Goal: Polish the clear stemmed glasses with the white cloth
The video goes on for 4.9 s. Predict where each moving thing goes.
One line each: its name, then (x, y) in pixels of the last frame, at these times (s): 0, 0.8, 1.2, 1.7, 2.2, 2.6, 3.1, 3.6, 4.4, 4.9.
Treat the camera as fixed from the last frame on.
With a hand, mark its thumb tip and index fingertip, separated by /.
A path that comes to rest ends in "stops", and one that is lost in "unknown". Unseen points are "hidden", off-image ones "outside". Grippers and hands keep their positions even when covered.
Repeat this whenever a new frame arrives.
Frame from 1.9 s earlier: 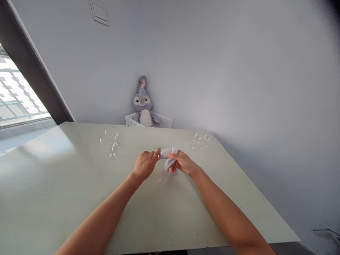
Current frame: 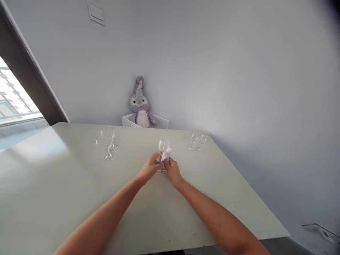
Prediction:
white cloth: (165, 157) (165, 165) (152, 194) (152, 194) (152, 194) (152, 194) (150, 191) (175, 173) (159, 186) (158, 180)
clear stemmed glass: (164, 150) (164, 158) (147, 147) (196, 145) (205, 147) stops
clear stemmed glass: (105, 145) (105, 145) (105, 145) (105, 145) (105, 145) (105, 145) (107, 144) (146, 152) (157, 164) (156, 169)
left hand: (162, 163)/(163, 151) (169, 163)/(163, 149) (155, 153)/(145, 141) (164, 162)/(159, 150) (143, 153)/(142, 153) (104, 156)/(109, 155) (102, 147)/(108, 147) (145, 153)/(143, 148) (159, 165)/(161, 159) (156, 162)/(161, 160)
right hand: (163, 160)/(161, 162) (166, 159)/(164, 160) (161, 164)/(164, 159) (188, 150)/(187, 151) (203, 153)/(202, 153) (202, 164)/(203, 163) (150, 189)/(149, 181) (179, 158)/(179, 158) (161, 176)/(158, 171) (159, 179)/(158, 175)

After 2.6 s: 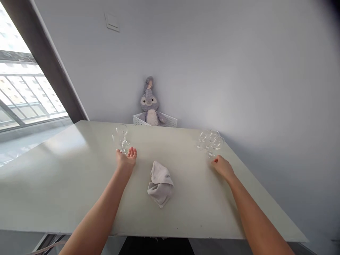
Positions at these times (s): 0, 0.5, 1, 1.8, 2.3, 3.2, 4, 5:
white cloth: (160, 184) (159, 183) (183, 168) (167, 178) (167, 173) (169, 171) (169, 155) (174, 171)
clear stemmed glass: (120, 140) (121, 139) (156, 146) (166, 158) (165, 163) (166, 160) (161, 156) (164, 159)
left hand: (119, 149)/(123, 149) (117, 142)/(122, 142) (155, 148)/(153, 143) (168, 159)/(170, 154) (165, 157)/(169, 156) (165, 158)/(166, 150) (164, 163)/(161, 168) (170, 161)/(166, 151)
right hand: (211, 161)/(212, 161) (159, 181)/(158, 174) (187, 154)/(187, 154) (170, 169)/(167, 165) (168, 171)/(167, 168) (170, 169)/(169, 168) (172, 169)/(169, 159) (170, 164)/(171, 166)

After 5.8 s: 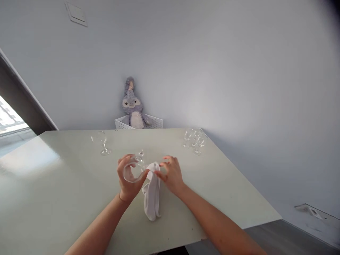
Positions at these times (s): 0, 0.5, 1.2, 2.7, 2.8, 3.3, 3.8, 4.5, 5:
white cloth: (152, 190) (156, 209) (161, 191) (167, 178) (168, 178) (165, 168) (155, 174) (160, 171) (159, 171)
clear stemmed glass: (134, 169) (176, 168) (188, 142) stops
clear stemmed glass: (101, 143) (101, 143) (101, 143) (108, 141) (122, 143) (144, 158) (144, 161) (151, 166) (152, 167)
left hand: (149, 170)/(132, 159) (169, 184)/(155, 160) (168, 186)/(168, 173) (102, 140)/(109, 140) (115, 139)/(119, 141) (142, 155)/(144, 154) (148, 158)/(149, 156) (153, 161)/(158, 158) (153, 160)/(159, 160)
right hand: (155, 172)/(160, 167) (162, 165)/(159, 169) (185, 149)/(185, 155) (170, 165)/(171, 151) (171, 164)/(175, 147) (165, 162)/(170, 148) (158, 171)/(156, 165) (155, 177)/(153, 175) (156, 174)/(154, 176)

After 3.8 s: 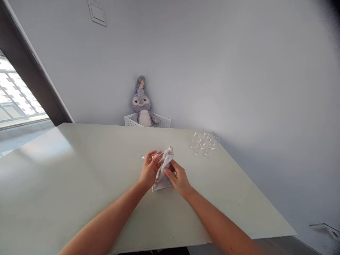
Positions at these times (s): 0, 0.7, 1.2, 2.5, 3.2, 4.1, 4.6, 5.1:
white cloth: (164, 171) (169, 169) (168, 169) (186, 151) (175, 154) (178, 159) (169, 166) (162, 192)
clear stemmed glass: (156, 157) (163, 163) (163, 164) (157, 148) (173, 156) (158, 157) (157, 157) (163, 170)
left hand: (157, 156)/(158, 153) (162, 158)/(167, 157) (162, 157)/(168, 158) (152, 157)/(152, 157) (165, 165)/(167, 156) (159, 155)/(154, 150) (162, 157)/(153, 148) (167, 172)/(162, 160)
right hand: (166, 169)/(165, 163) (164, 174)/(161, 173) (164, 172)/(162, 173) (178, 162)/(177, 156) (180, 156)/(172, 154) (171, 167)/(170, 164) (171, 163)/(166, 164) (172, 168)/(171, 158)

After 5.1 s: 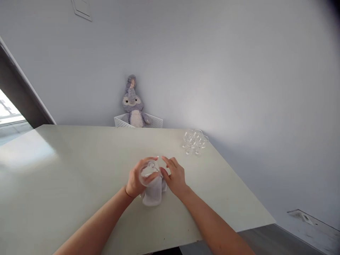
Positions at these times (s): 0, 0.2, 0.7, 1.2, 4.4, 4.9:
white cloth: (153, 191) (153, 191) (153, 191) (153, 191) (48, 200) (156, 174)
clear stemmed glass: (150, 172) (164, 181) (199, 149) (198, 149) (198, 151) (198, 151)
left hand: (157, 173)/(152, 161) (165, 182)/(165, 168) (159, 175)/(160, 168) (159, 176)/(160, 172) unknown
right hand: (162, 169)/(161, 159) (160, 171)/(158, 168) (195, 156)/(195, 163) (196, 156)/(197, 163) (65, 218)/(45, 219) (170, 189)/(157, 178)

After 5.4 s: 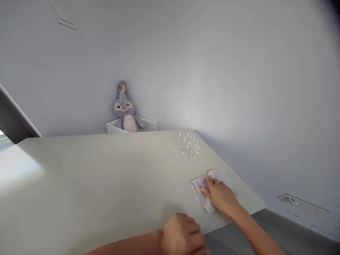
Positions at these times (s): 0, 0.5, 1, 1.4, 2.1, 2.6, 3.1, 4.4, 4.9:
white cloth: (211, 190) (179, 206) stops
clear stemmed glass: (184, 145) (184, 145) (184, 145) (184, 146) (159, 146) (121, 146) (113, 148) stops
clear stemmed glass: (193, 151) (193, 151) (186, 150) (158, 159) (152, 158) (118, 156) (107, 156) (109, 154) hidden
clear stemmed glass: (181, 140) (181, 140) (181, 140) (181, 140) (181, 140) (181, 140) (182, 140) (129, 149) (129, 149)
left hand: (204, 250)/(197, 244) (180, 198)/(179, 196) (180, 207)/(182, 199) (180, 206)/(183, 199) (154, 166)/(146, 157) (123, 164)/(119, 160) (114, 163)/(99, 159) (117, 162)/(107, 156) unknown
right hand: (204, 188)/(206, 177) (197, 162)/(197, 157) (181, 162)/(181, 159) (184, 159)/(181, 153) (157, 160)/(152, 154) (125, 164)/(119, 157) (176, 152)/(176, 146) (164, 149)/(165, 141) (181, 144)/(183, 139)

